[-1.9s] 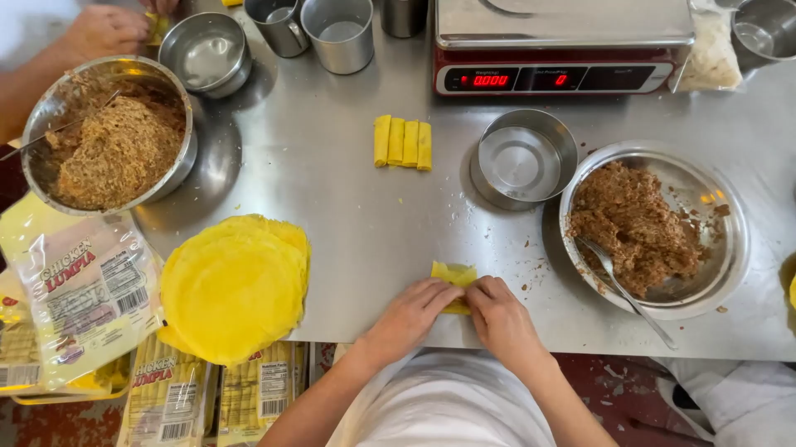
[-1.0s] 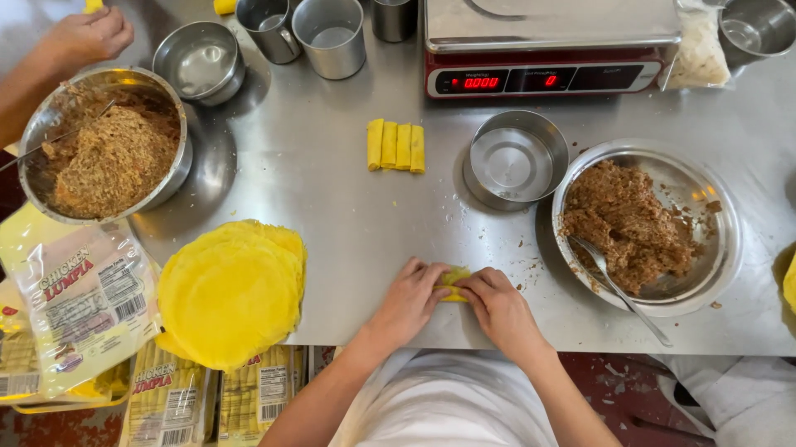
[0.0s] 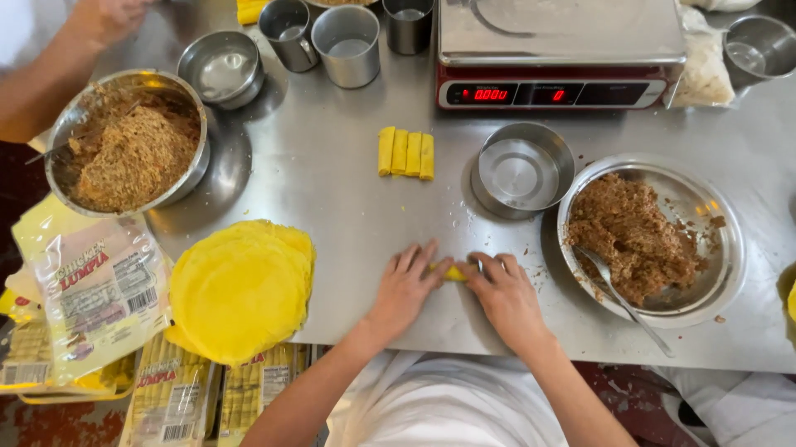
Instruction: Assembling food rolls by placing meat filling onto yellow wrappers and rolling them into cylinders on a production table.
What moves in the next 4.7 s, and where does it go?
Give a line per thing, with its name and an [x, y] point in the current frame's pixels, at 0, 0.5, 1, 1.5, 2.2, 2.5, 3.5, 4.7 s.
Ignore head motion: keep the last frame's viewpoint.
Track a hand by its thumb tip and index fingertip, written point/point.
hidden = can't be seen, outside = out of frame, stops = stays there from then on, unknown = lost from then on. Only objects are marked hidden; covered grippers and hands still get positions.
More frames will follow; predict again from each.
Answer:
yellow spring roll: [453, 272] [452, 288] [408, 174] [407, 148] stops
yellow lumpia wrapper: hidden hidden hidden hidden hidden hidden [379, 302] [423, 279]
left hand: [441, 280]/[450, 260] [442, 286]/[438, 277] [410, 175]/[403, 171] [331, 224]/[309, 197] [293, 283]/[287, 278] [298, 312]/[256, 279] [342, 280]/[333, 244] [419, 292]/[413, 244]
right hand: [470, 283]/[459, 267] [465, 284]/[464, 281] [472, 271]/[464, 256] [474, 274]/[466, 257] [476, 276]/[470, 261] [474, 277]/[468, 262] [434, 288]/[405, 266] [425, 290]/[420, 241]

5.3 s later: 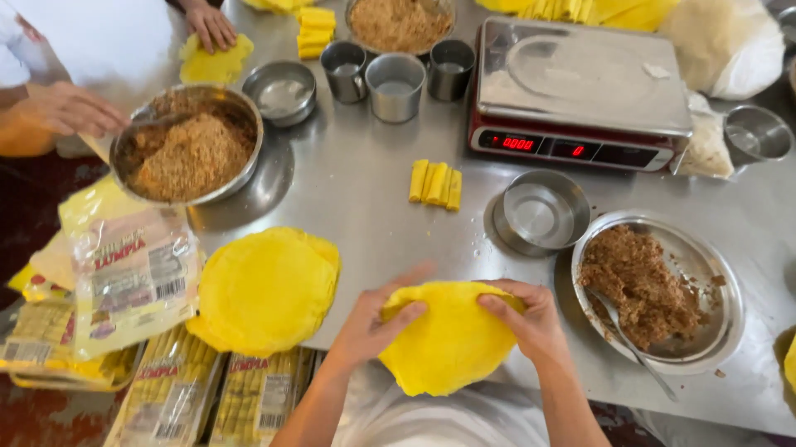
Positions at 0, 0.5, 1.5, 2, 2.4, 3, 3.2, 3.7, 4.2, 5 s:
yellow lumpia wrapper: [448, 335] [436, 306] [416, 352] [424, 311] [419, 321] [434, 303] [472, 299] [445, 300] [443, 296] [456, 318]
yellow lumpia wrapper: hidden hidden hidden hidden hidden [375, 311] [281, 290] [250, 294] stops
left hand: [420, 303]/[423, 265] [428, 316]/[433, 265] [417, 321]/[434, 307] [437, 330]/[428, 318] [418, 315]/[415, 300] [347, 298]/[345, 295] [250, 287]/[224, 282] [412, 292]/[396, 259] [482, 342]/[473, 332] [439, 340]/[424, 292]
right hand: [484, 300]/[478, 288] [463, 333]/[452, 292] [452, 342]/[438, 316] [442, 324]/[453, 322] [448, 321]/[430, 297] [471, 280]/[463, 299] [514, 275]/[508, 300] [490, 302]/[485, 288] [515, 266]/[520, 246] [425, 305]/[435, 266]

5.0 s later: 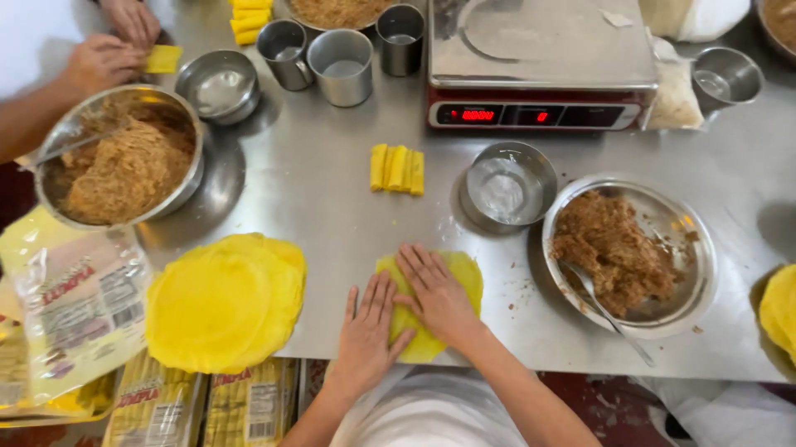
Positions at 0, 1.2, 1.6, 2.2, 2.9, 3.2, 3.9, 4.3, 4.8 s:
yellow lumpia wrapper: [429, 302] [426, 302] [428, 301] [428, 300] [429, 298] [424, 293] [424, 282] [422, 276] [422, 308]
metal fork: [606, 312] [611, 299] [612, 303] [462, 322] [612, 277] [595, 301] stops
small portion of meat filling: hidden hidden [574, 283] [421, 330] [426, 328] [426, 328] hidden hidden hidden
left hand: [414, 326]/[393, 280] [413, 332]/[399, 285] [413, 332]/[394, 283] [408, 349]/[383, 298] [418, 368]/[414, 359] [417, 350]/[416, 348] [401, 308]/[407, 303] [403, 294]/[406, 289] [372, 336]/[381, 327]
right hand: [396, 293]/[402, 251] [651, 350]/[625, 310] [630, 330]/[620, 309] [505, 336]/[480, 325] [645, 325]/[624, 294] [515, 325]/[512, 311] [443, 311]/[440, 303] [441, 298]/[441, 294] [454, 344]/[443, 333]

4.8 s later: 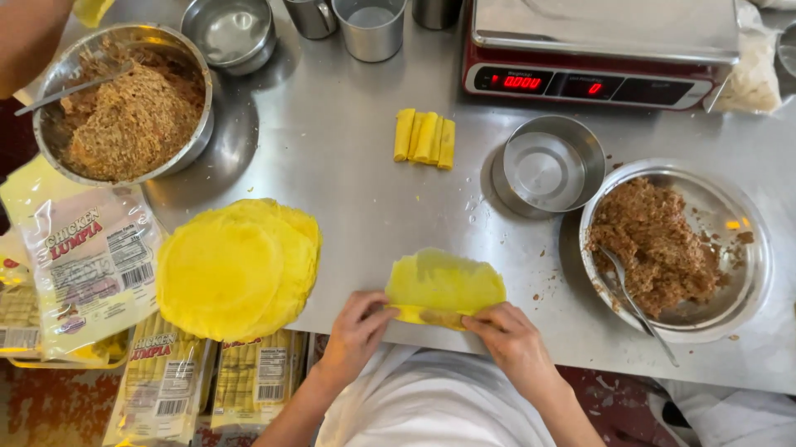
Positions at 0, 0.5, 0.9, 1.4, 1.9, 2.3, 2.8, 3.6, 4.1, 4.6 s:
yellow lumpia wrapper: [444, 292] [461, 290] [449, 287] [447, 280] [451, 273] [453, 270] [454, 251] [414, 157] [412, 127] [412, 127]
left hand: [390, 317]/[401, 309] [453, 339]/[466, 321] [439, 327]/[441, 309] [435, 305]/[443, 279] [445, 285]/[439, 282] [452, 266]/[455, 237] [449, 263]/[450, 240] [420, 165]/[409, 161] [319, 200]/[295, 170] [290, 263]/[254, 251]
right hand: [474, 331]/[464, 320] [495, 330]/[494, 321] [462, 320]/[454, 316] [456, 313]/[449, 297] [457, 290]/[460, 286] [461, 283]/[461, 261] [468, 264]/[463, 246] [475, 277]/[469, 255] [477, 278]/[471, 258] [479, 279]/[477, 260]

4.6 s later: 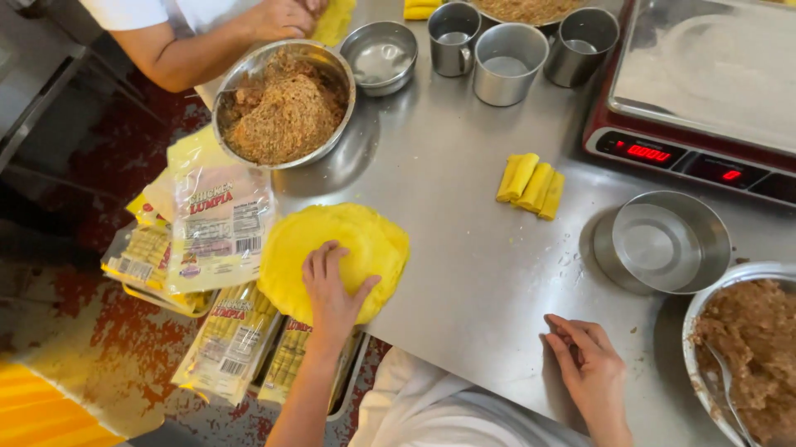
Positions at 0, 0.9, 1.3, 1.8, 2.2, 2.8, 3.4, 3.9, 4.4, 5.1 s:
yellow lumpia wrapper: [323, 264] [335, 261] [485, 345] [487, 332] [501, 330] [528, 343] [499, 328] [531, 321] [483, 332] [490, 322]
left hand: [373, 270]/[345, 251] [343, 277]/[334, 257] [472, 328]/[454, 264] [482, 334]/[488, 285] [477, 308]/[501, 292] [513, 334]/[528, 299] [511, 329]/[510, 277] [512, 341]/[533, 297] [507, 324]/[522, 322] [469, 315]/[481, 301]
right hand: [551, 337]/[552, 317] [536, 343]/[530, 312] [520, 341]/[503, 322] [506, 353]/[509, 308] [515, 355]/[541, 297] [539, 337]/[537, 295] [512, 363]/[516, 312] [546, 323]/[542, 269] [528, 346]/[520, 319] [538, 338]/[534, 341]

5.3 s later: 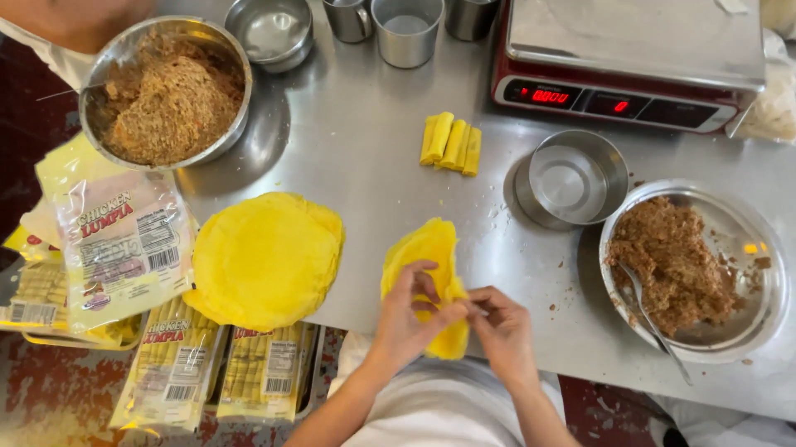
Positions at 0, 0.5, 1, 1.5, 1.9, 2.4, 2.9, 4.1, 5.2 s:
yellow lumpia wrapper: [427, 286] [399, 292] [320, 291] [256, 271] [215, 293] [405, 284] [416, 287] [421, 316] [275, 266]
yellow lumpia wrapper: hidden hidden hidden hidden hidden hidden hidden [441, 300] [500, 316]
left hand: [453, 302]/[434, 271] [369, 294]/[375, 289] [271, 286]/[280, 266] [205, 263]/[198, 273] [204, 294]/[189, 295] [436, 305]/[436, 301] [444, 301]/[457, 303] [399, 285]/[403, 277] [251, 250]/[228, 231]
right hand: [463, 304]/[462, 302] [480, 294]/[484, 295] [380, 280]/[374, 276] [278, 305]/[276, 254] [324, 276]/[315, 246] [433, 326]/[444, 294] [461, 318]/[464, 293] [481, 319]/[456, 297] [517, 275]/[499, 284]

